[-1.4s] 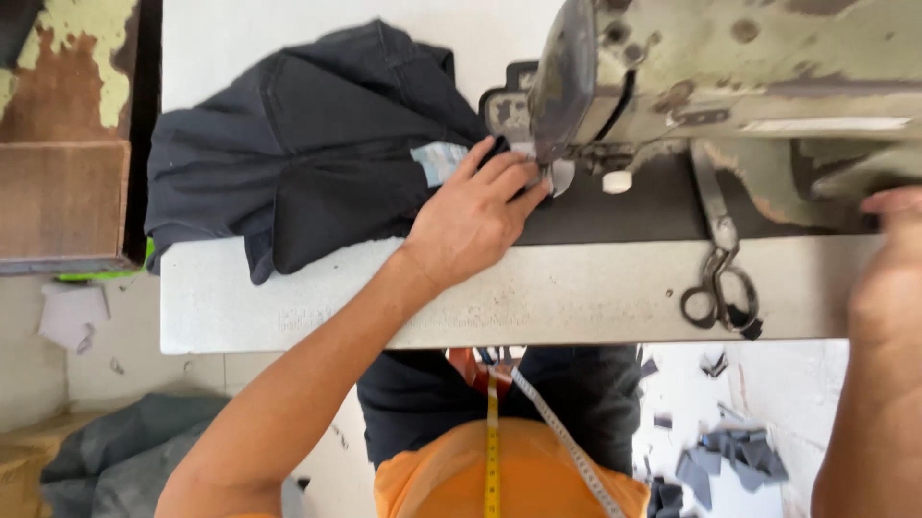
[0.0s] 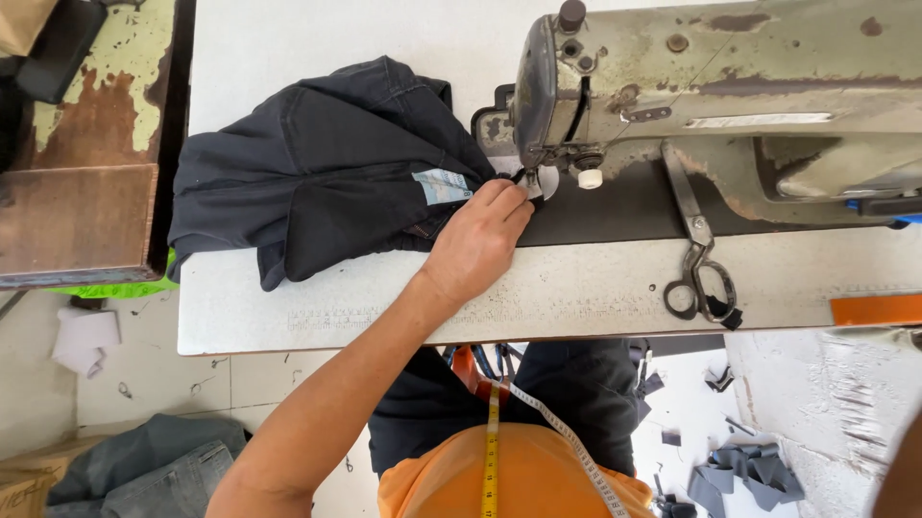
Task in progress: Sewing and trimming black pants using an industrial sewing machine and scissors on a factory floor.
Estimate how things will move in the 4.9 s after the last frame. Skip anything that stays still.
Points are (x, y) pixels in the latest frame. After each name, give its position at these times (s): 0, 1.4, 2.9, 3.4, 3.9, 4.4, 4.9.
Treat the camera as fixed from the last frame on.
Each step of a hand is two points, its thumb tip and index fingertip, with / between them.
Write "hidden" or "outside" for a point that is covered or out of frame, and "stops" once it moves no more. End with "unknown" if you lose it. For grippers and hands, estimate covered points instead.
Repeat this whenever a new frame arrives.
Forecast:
left hand: (527, 217)/(531, 208) (523, 184)/(513, 192) (522, 204)/(517, 209) (525, 206)/(521, 211) (527, 200)/(523, 202) (516, 209)/(513, 210) (530, 210)/(528, 189)
right hand: (850, 206)/(836, 195) (538, 196)/(539, 188) (565, 225)/(552, 221) (546, 219)/(535, 220) (552, 206)/(535, 205) (556, 208)/(542, 208) (554, 206)/(545, 213)

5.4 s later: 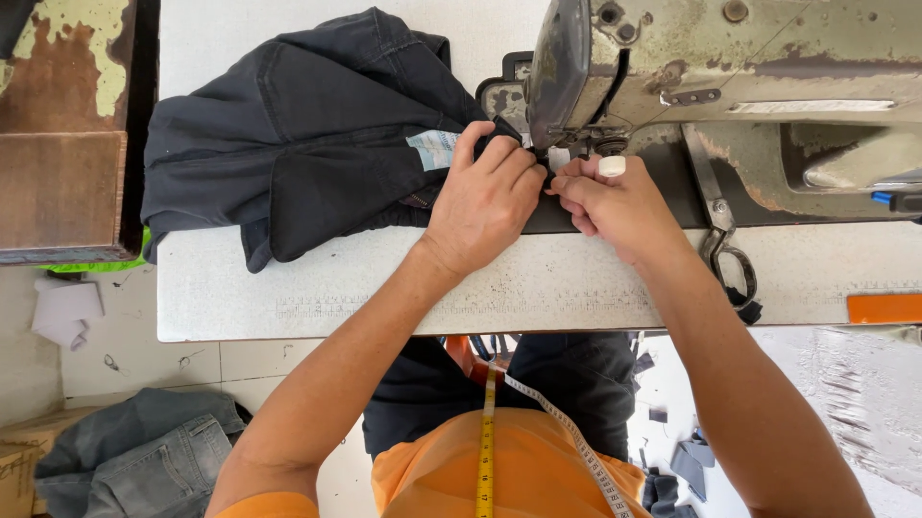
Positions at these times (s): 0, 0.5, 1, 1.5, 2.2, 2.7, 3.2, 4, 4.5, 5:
left hand: (545, 180)/(539, 173) (527, 165)/(529, 177) (534, 201)/(532, 198) (533, 182)/(529, 169) (526, 189)/(525, 179) (522, 191)/(533, 171) (532, 193)/(532, 187) (539, 188)/(532, 189) (539, 193)/(537, 195) (537, 184)/(537, 182)
right hand: (562, 180)/(557, 197) (564, 184)/(557, 170) (563, 205)/(548, 190) (562, 222)/(543, 202) (565, 228)/(549, 205) (552, 244)/(540, 203) (550, 245)/(538, 205) (552, 246)/(539, 207) (556, 249)/(540, 206) (557, 238)/(545, 195)

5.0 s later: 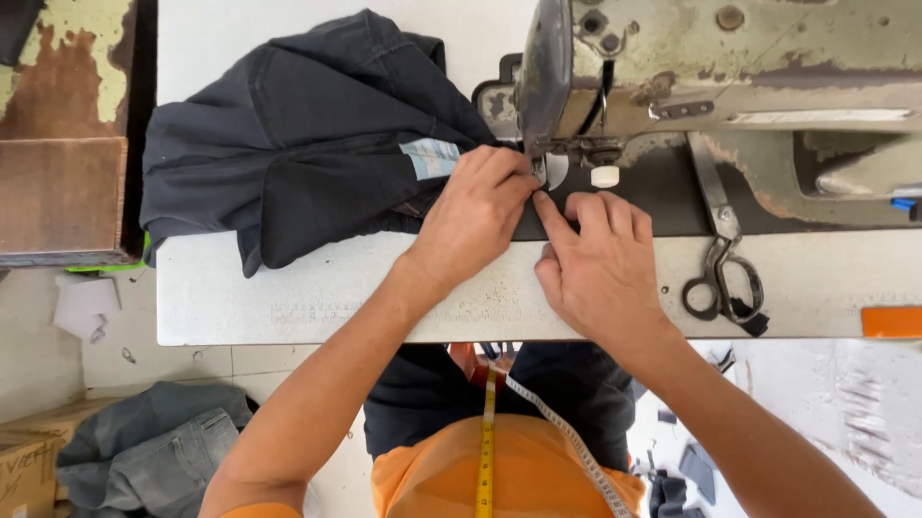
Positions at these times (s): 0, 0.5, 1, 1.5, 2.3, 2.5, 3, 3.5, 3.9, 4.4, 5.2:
black pants: (308, 141) (314, 136) (313, 138) (311, 137) (300, 120) (299, 120) (288, 107) (295, 108) (237, 176) (231, 218) (221, 225)
metal tailor's scissors: (723, 235) (723, 235) (723, 235) (723, 235) (723, 235) (723, 235) (723, 235) (723, 235) (726, 222) (496, 280) (504, 274)
left hand: (533, 188)/(534, 186) (536, 187)/(536, 186) (538, 186)/(540, 183) (527, 211)/(533, 200) (524, 182)/(531, 175) (525, 181)/(531, 174) (485, 105)/(513, 111) (503, 104)/(500, 105) (423, 101)/(415, 118) (372, 120)/(382, 142) (351, 116)/(371, 149)
right hand: (554, 243)/(542, 198) (555, 242)/(543, 201) (554, 242)/(542, 205) (562, 232)/(553, 194) (874, 216)/(916, 183) (858, 220)/(878, 186) unknown

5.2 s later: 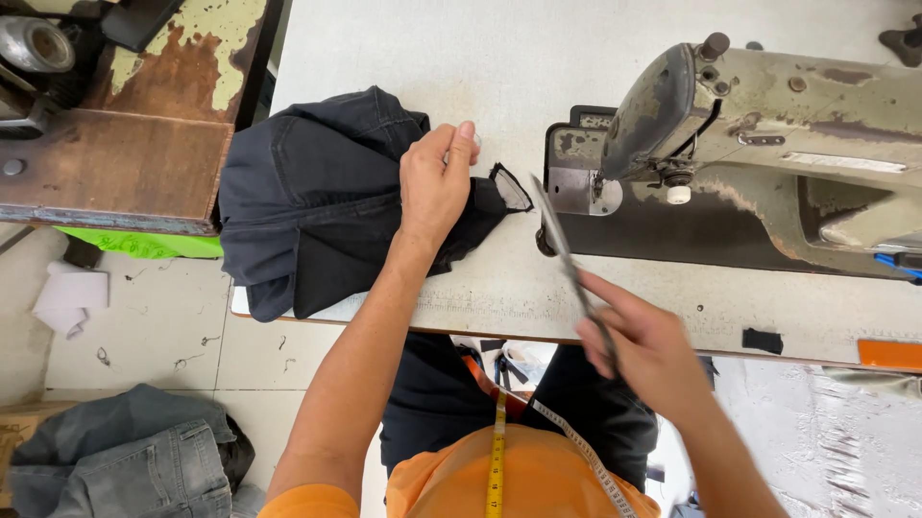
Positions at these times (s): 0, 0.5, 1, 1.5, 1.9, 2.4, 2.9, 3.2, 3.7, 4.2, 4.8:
black pants: (343, 201) (357, 280) (529, 422) (512, 417) (477, 406) (470, 403) stops
metal tailor's scissors: (573, 276) (746, 273) stops
left hand: (476, 129)/(478, 159) (488, 238)/(465, 291) outside (552, 407)/(549, 384) (594, 393)/(598, 382) (556, 401)/(559, 387) (553, 404)/(549, 394) (552, 401)/(551, 399) (534, 397)/(536, 390) (551, 409)/(555, 404) (563, 402)/(563, 405)
right hand: (582, 326)/(577, 275) (610, 355)/(589, 341) (765, 447)/(746, 444) (617, 385)/(618, 404) (614, 395)/(606, 386) (579, 394)/(572, 389) (563, 400)/(558, 401) (560, 403)/(556, 404) (573, 398)/(570, 401) (584, 409)/(597, 424) (573, 403)/(573, 410)

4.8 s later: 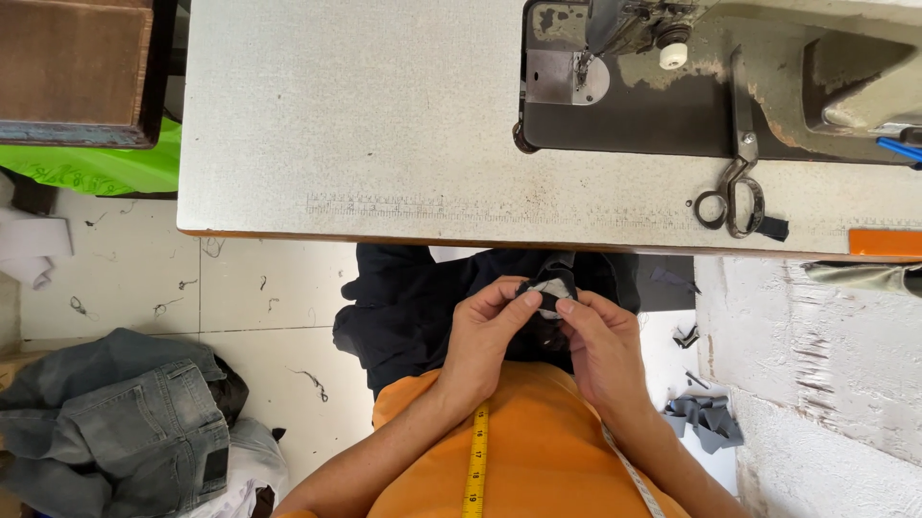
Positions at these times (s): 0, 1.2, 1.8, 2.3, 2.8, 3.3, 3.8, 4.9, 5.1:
black pants: (444, 307) (449, 303) (455, 300) (469, 301) (458, 298) (462, 288) (458, 299) stops
left hand: (544, 300)/(545, 303) (518, 291)/(533, 307) (562, 298)/(563, 306) (582, 280)/(584, 285) (568, 270)/(588, 252) (604, 291)/(608, 296) (552, 309)/(547, 311) (538, 297)/(548, 291) (530, 298)/(543, 295)
right hand: (556, 302)/(555, 309) (577, 311)/(568, 309) (610, 296)/(601, 289) (586, 298)/(613, 274) (590, 305)/(580, 299) (585, 318)/(587, 317) (580, 312)/(562, 314) (566, 309)/(558, 290) (572, 312)/(563, 298)

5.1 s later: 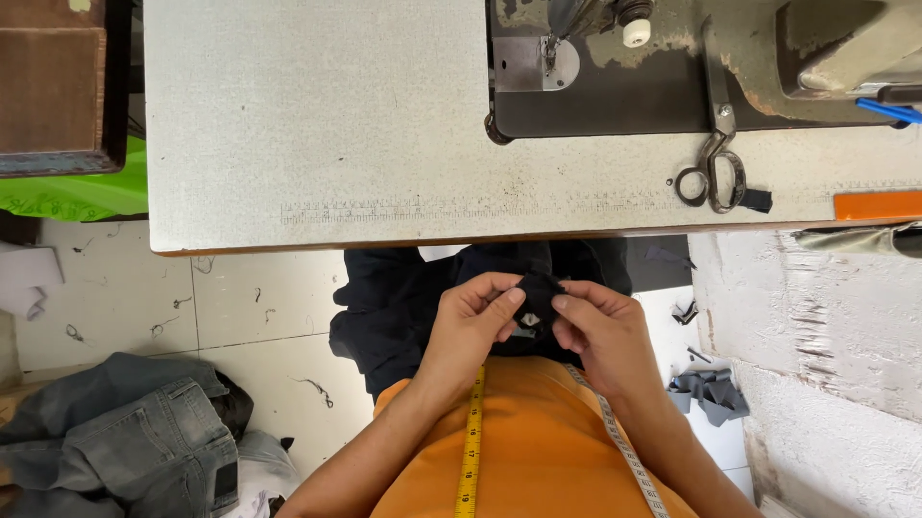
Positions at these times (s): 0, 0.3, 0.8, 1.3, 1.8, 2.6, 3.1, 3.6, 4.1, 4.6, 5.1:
black pants: (439, 302) (437, 302) (440, 300) (437, 300) (439, 299) (445, 298) (450, 297) (445, 299) (449, 297) (449, 300) (391, 363)
left hand: (515, 292)/(528, 287) (526, 298)/(524, 270) (546, 299)/(546, 290) (529, 283)/(523, 275) (531, 277)/(534, 265) (554, 282)/(544, 279) (542, 286)/(547, 239) (538, 285)/(539, 236) (533, 298)/(551, 263) (498, 306)/(527, 266) (468, 366)/(434, 332)
right hand: (559, 303)/(550, 289) (555, 310)/(548, 288) (559, 289)/(551, 296) (566, 284)/(560, 283) (560, 294)/(559, 289) (584, 277)/(588, 283) (577, 275)/(581, 278) (577, 296)/(583, 261) (573, 309)/(567, 282) (545, 300)/(526, 261) (376, 228)/(341, 209)

